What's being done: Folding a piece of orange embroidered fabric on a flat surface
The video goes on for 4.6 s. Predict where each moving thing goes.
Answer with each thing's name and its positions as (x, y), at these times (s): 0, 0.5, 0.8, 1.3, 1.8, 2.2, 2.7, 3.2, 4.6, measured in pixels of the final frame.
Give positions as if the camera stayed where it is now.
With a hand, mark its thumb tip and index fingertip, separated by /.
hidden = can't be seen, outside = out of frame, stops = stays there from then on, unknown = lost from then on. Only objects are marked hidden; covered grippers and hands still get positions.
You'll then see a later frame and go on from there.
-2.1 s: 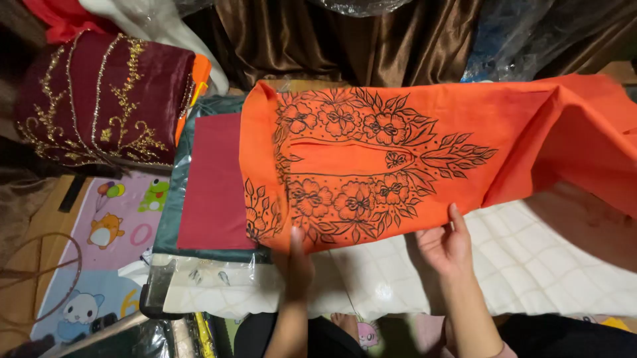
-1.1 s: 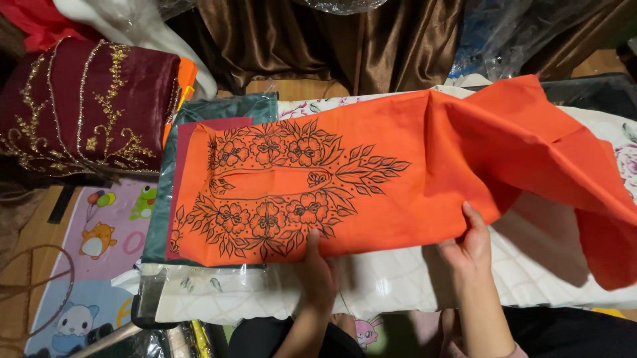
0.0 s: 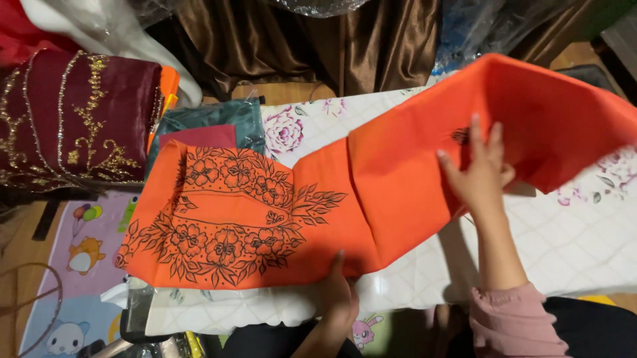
orange fabric with black floral embroidery: (370, 197) (372, 200) (368, 201) (379, 215) (373, 211) (376, 212) (375, 205) (375, 213) (398, 214)
left hand: (337, 255)/(337, 249) (333, 253)/(336, 247) (326, 251)/(327, 242) (349, 262)/(347, 258) (419, 287)/(420, 280) (418, 267)/(424, 237) (388, 262)/(400, 238) (518, 256)/(538, 228) (495, 262)/(516, 246)
right hand: (440, 156)/(474, 117) (405, 237)/(392, 217) (409, 250)/(393, 223) (413, 248)/(416, 231) (417, 270)/(402, 253) (522, 225)/(566, 196) outside (593, 256)/(606, 238) outside

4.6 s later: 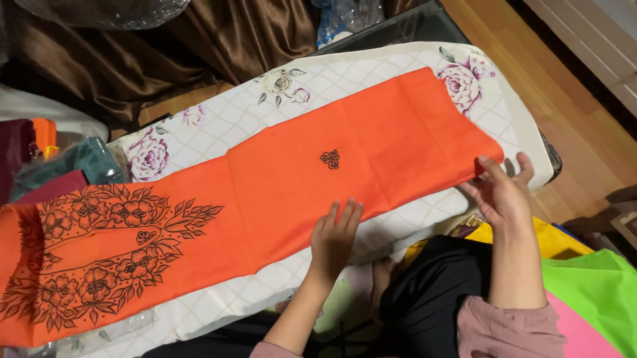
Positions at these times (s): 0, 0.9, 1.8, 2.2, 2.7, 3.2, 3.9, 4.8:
orange fabric with black floral embroidery: (261, 207) (269, 207) (280, 207) (278, 213) (272, 202) stops
left hand: (348, 222)/(356, 202) (352, 233)/(367, 214) (302, 142)/(295, 141) (293, 142)/(282, 155) (388, 268)/(379, 220) (372, 241)/(382, 212) (377, 210)/(370, 177) (398, 171)/(399, 147)
right hand: (486, 163)/(517, 152) (437, 165)/(452, 137) (354, 176)/(355, 154) (349, 131)/(353, 129) (349, 148)/(348, 129) (394, 171)/(388, 153) (368, 200)/(368, 176) (397, 168)/(392, 145)

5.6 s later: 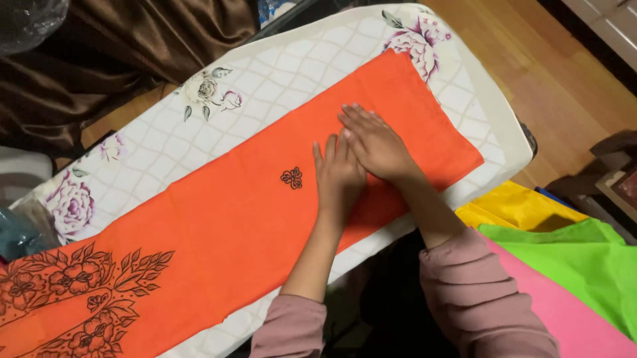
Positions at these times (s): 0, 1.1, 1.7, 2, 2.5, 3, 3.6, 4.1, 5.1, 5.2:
left hand: (356, 155)/(355, 134) (367, 160)/(364, 127) (353, 156)/(349, 128) (311, 170)/(302, 147) (354, 196)/(349, 171) (304, 205)/(289, 178) (336, 206)/(310, 177) (308, 178)/(301, 162) (313, 155)/(308, 148) (309, 154)/(299, 135)
right hand: (346, 135)/(341, 117) (378, 97)/(383, 74) (361, 145)/(355, 121) (404, 138)/(407, 114) (351, 192)/(340, 167) (408, 144)/(421, 118) (348, 185)/(337, 161) (337, 164)/(329, 136) (305, 143)/(297, 122) (299, 144)/(287, 126)

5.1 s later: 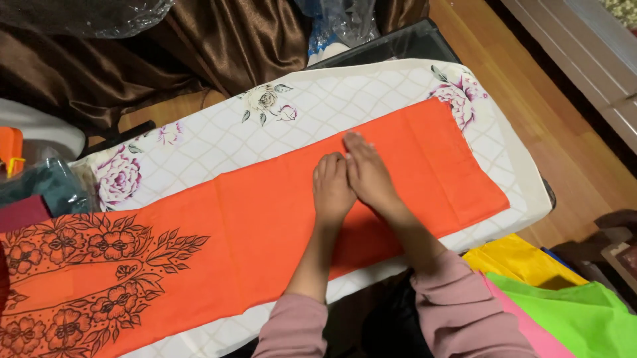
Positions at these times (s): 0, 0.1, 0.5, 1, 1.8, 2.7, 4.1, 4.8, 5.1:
left hand: (352, 171)/(348, 163) (348, 169)/(342, 150) (351, 169)/(342, 145) (353, 170)/(343, 148) (375, 193)/(375, 171) (381, 218)/(374, 193) (297, 251)/(288, 225) (299, 251)/(289, 226) (275, 260)/(262, 236)
right hand: (349, 158)/(344, 138) (343, 158)/(334, 139) (391, 139)/(385, 117) (434, 133)/(442, 110) (412, 181)/(406, 157) (382, 215)/(377, 187) (357, 217)/(350, 191) (314, 238)/(308, 212) (332, 226)/(326, 200)

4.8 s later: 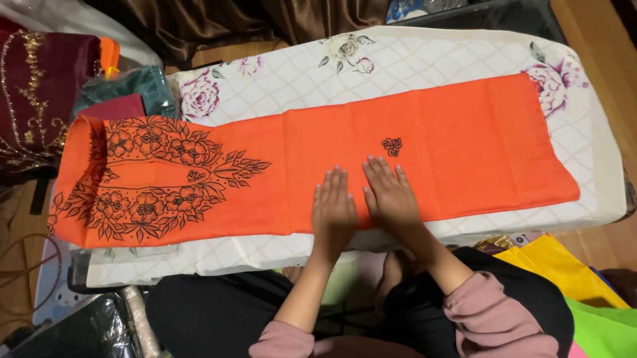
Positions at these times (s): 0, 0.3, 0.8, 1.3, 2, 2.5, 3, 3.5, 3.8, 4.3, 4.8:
left hand: (349, 196)/(344, 171) (325, 199)/(318, 173) (342, 192)/(331, 165) (315, 200)/(307, 175) (337, 174)/(330, 152) (299, 177)/(290, 159) (327, 154)/(326, 130) (306, 147)/(292, 126) (333, 141)/(332, 118) (302, 142)/(285, 122) (315, 176)/(306, 151)
right hand: (365, 188)/(364, 163) (386, 180)/(385, 155) (345, 194)/(338, 168) (371, 186)/(373, 159) (339, 179)/(332, 158) (371, 162)/(374, 148) (332, 155)/(329, 133) (368, 128)/(376, 108) (333, 136)/(329, 112) (368, 121)/(375, 100) (328, 173)/(322, 149)

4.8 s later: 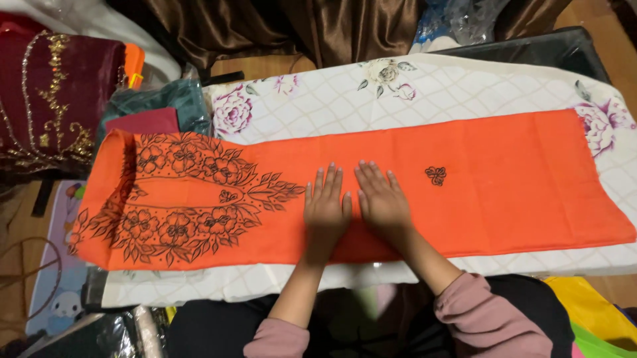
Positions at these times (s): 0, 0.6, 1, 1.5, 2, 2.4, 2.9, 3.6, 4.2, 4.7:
left hand: (348, 196)/(341, 169) (313, 210)/(308, 186) (342, 222)/(335, 196) (330, 217)/(323, 191) (380, 223)/(376, 201) (387, 225)/(382, 203) (415, 226)/(411, 200) (457, 218)/(454, 197) (452, 222)/(452, 192) (496, 223)/(500, 200)
right hand: (361, 193)/(356, 169) (385, 200)/(386, 177) (355, 220)/(357, 193) (419, 211)/(422, 183) (379, 225)/(375, 202) (446, 211)/(447, 190) (420, 219)/(419, 195) (462, 214)/(460, 189) (525, 203)/(531, 179) (498, 212)/(495, 186)

